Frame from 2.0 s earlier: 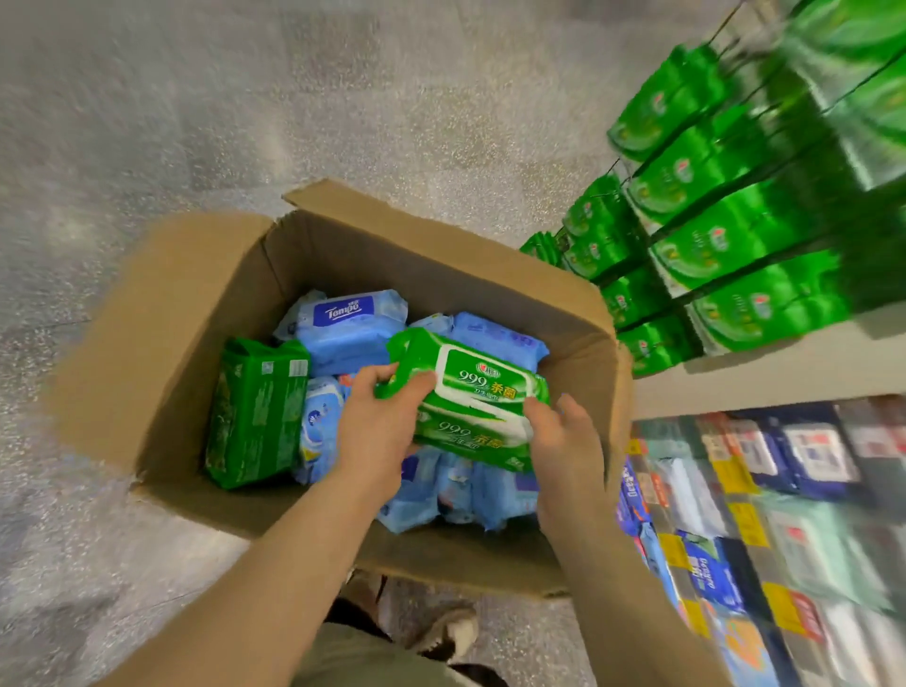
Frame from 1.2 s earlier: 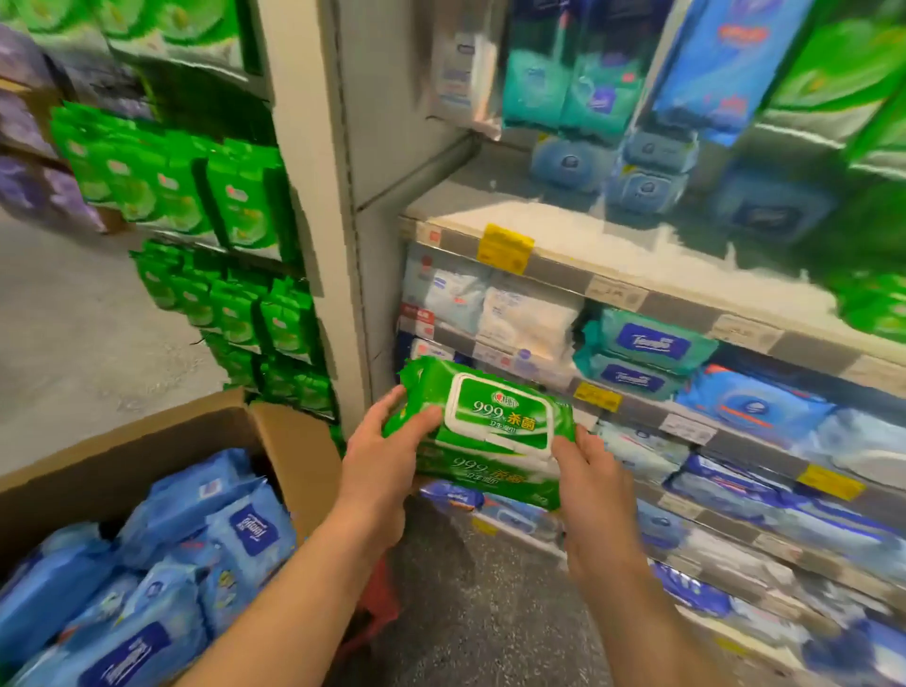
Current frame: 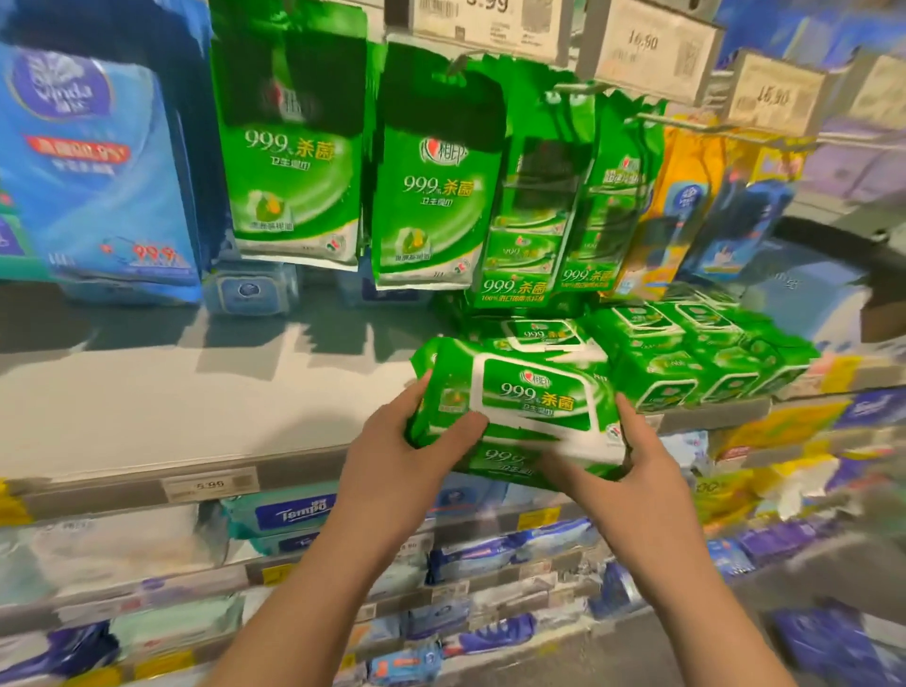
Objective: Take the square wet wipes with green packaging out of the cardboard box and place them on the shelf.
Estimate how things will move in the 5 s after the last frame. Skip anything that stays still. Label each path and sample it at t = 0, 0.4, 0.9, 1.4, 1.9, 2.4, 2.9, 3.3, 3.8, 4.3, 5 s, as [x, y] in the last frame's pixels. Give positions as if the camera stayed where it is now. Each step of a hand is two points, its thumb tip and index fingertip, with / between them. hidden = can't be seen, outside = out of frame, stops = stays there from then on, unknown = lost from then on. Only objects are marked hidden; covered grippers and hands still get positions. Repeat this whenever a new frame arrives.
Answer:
green wet wipes pack with white lid: [521, 412] [538, 361] [536, 338] [529, 335] [536, 336] [545, 329] [556, 322] stops
left hand: [477, 413]/[471, 388] [512, 375]/[505, 348] [540, 335]/[512, 323] [526, 337]/[507, 341] [521, 337]/[500, 346] [534, 361]/[500, 322] [420, 559]/[295, 514] unknown
right hand: [543, 454]/[610, 379] [564, 388]/[614, 325] [574, 339]/[608, 291] [569, 327]/[593, 292] [594, 327]/[587, 299] [574, 349]/[569, 321] [454, 480]/[420, 449] unknown

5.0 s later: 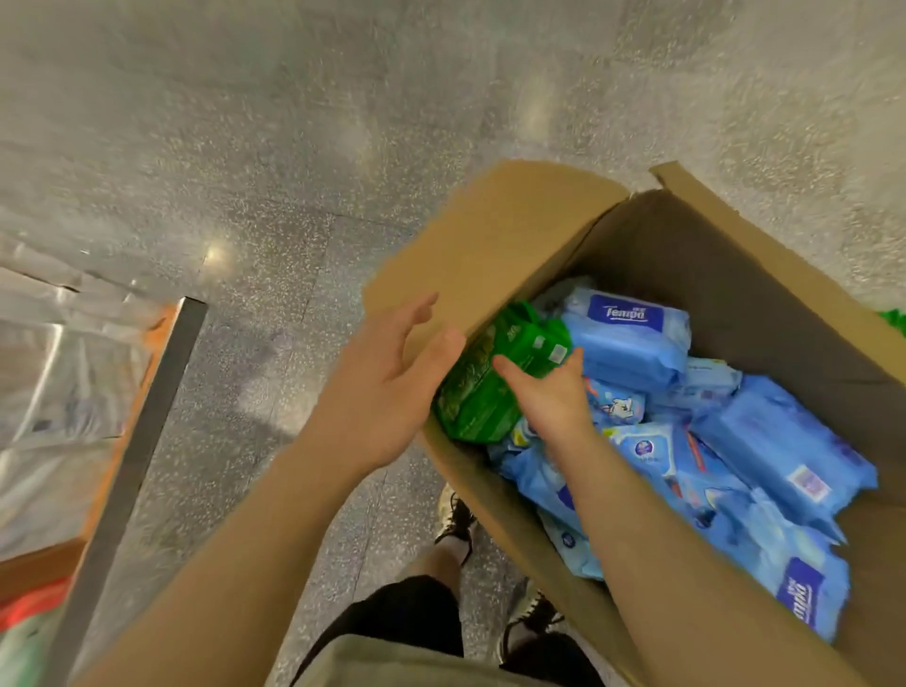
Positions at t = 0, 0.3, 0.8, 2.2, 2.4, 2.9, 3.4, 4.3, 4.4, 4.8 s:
green wet wipes pack with white lid: [503, 373] [503, 370] [817, 457] hidden hidden hidden hidden hidden hidden hidden
left hand: [458, 323]/[439, 285] [429, 305]/[422, 281] [612, 360]/[625, 394] unknown
right hand: [485, 350]/[573, 348] [487, 349]/[580, 343] [830, 470]/outside unknown

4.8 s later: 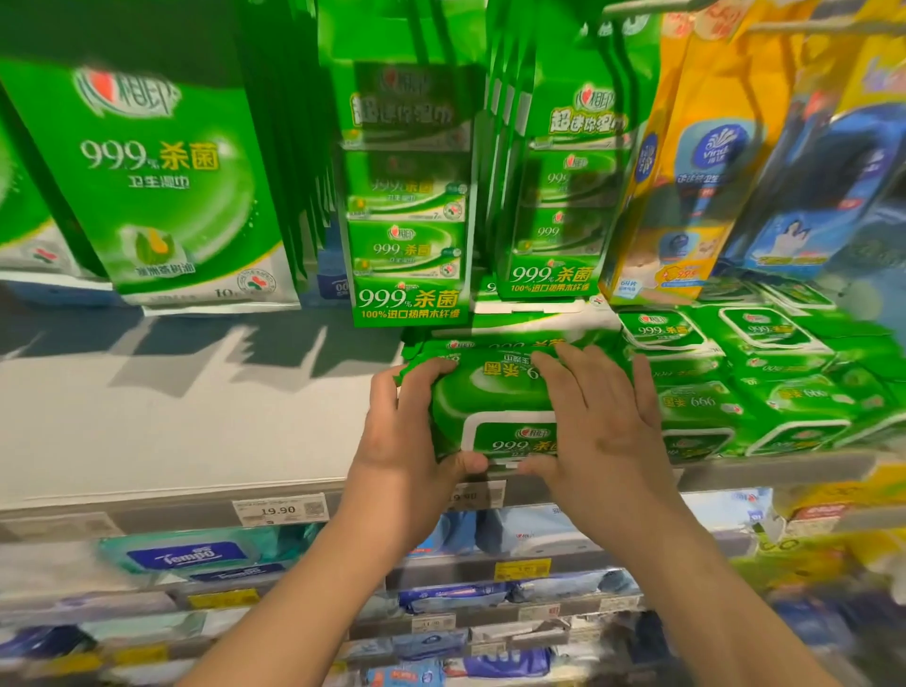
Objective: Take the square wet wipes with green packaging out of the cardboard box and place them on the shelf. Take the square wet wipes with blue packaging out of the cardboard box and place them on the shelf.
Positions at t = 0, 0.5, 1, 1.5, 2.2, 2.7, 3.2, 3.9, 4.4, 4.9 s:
green wet wipes pack with white lid: [510, 407] [507, 406] [513, 410] [528, 411] stops
left hand: [483, 459]/[448, 362] [484, 471]/[455, 362] [479, 461]/[442, 365] [437, 539]/[363, 455] unknown
right hand: [516, 471]/[544, 364] [524, 468]/[538, 358] [534, 464]/[552, 362] [500, 514]/[479, 444] unknown

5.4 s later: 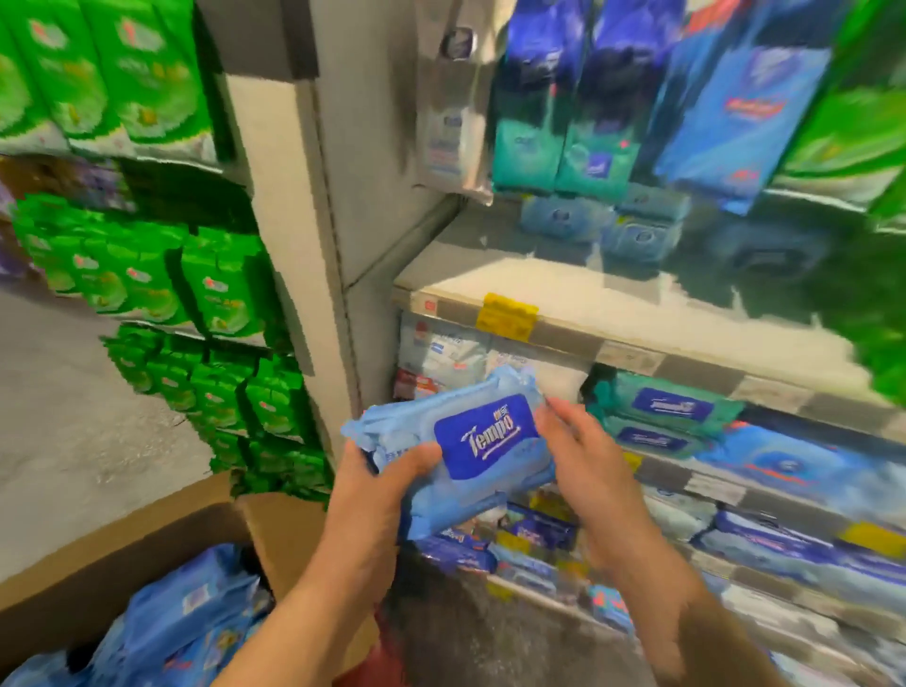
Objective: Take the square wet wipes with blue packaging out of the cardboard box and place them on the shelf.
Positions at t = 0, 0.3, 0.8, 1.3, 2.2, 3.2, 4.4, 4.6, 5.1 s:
blue Tempo wet wipes pack: [460, 450] [631, 419] [743, 326] [748, 314] [784, 268] [774, 267] stops
left hand: [438, 459]/[415, 419] [635, 405]/[603, 388] [715, 315]/[716, 289] [716, 310]/[704, 283] [799, 291]/[780, 296] [760, 315]/[723, 322] [555, 503]/[462, 456] [387, 586]/[303, 536] outside
right hand: [536, 407]/[530, 401] [704, 382]/[680, 404] [766, 333]/[806, 317] [773, 337]/[799, 319] [778, 311]/[773, 304] [765, 316]/[766, 318] [583, 475]/[581, 425] [476, 543]/[468, 463] outside/[165, 611]

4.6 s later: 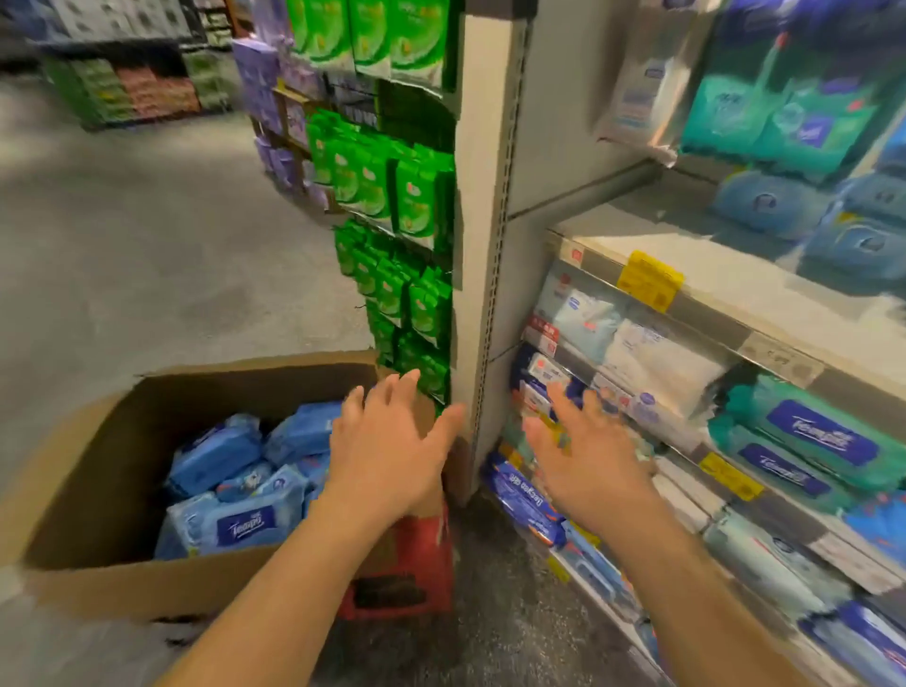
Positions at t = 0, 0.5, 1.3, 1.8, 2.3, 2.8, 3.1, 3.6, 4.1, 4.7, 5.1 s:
blue Tempo wet wipes pack: [243, 521] [243, 521] [239, 512] [247, 516] [254, 455] [368, 389] [582, 416] outside outside outside outside
left hand: [455, 405]/[414, 368] [229, 435]/[213, 427] [214, 506]/[202, 521] [229, 524]/[221, 528] [238, 456]/[235, 468] [365, 383]/[362, 394] [563, 404]/[552, 399] outside/[864, 453] outside outside outside
right hand: [532, 413]/[554, 375] [300, 422]/[321, 391] [252, 508]/[280, 503] [248, 510]/[284, 497] [268, 451]/[295, 431] [398, 397]/[427, 369] [606, 424]/[674, 401] outside outside outside outside

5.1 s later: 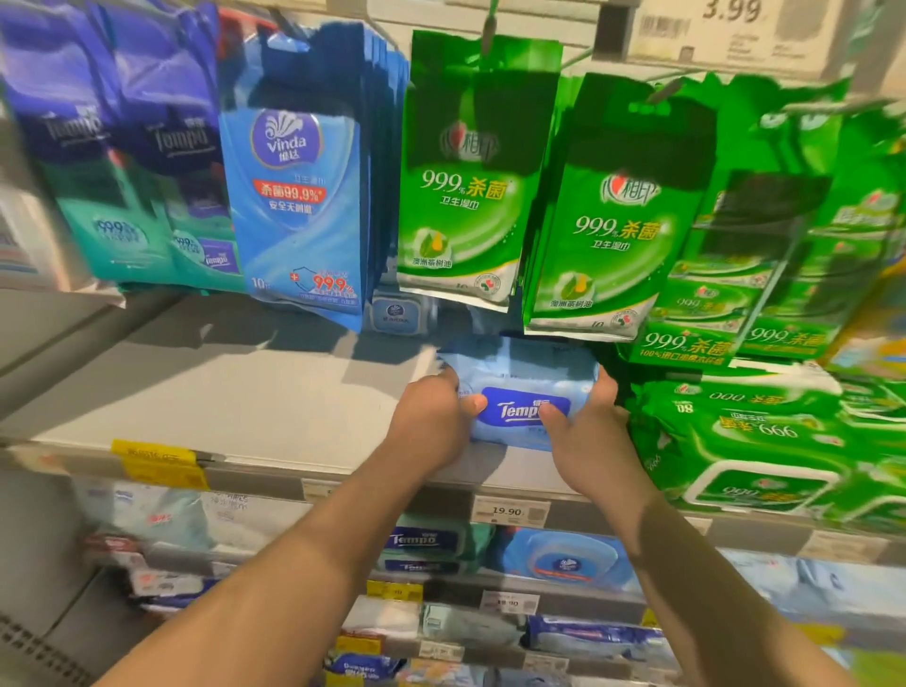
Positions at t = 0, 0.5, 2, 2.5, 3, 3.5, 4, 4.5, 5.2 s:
blue Tempo wet wipes pack: [518, 394] [529, 370] [543, 478] hidden hidden hidden hidden hidden hidden
left hand: [476, 392]/[457, 395] [492, 369]/[480, 381] outside unknown
right hand: [544, 405]/[592, 373] [540, 389]/[581, 377] outside outside unknown

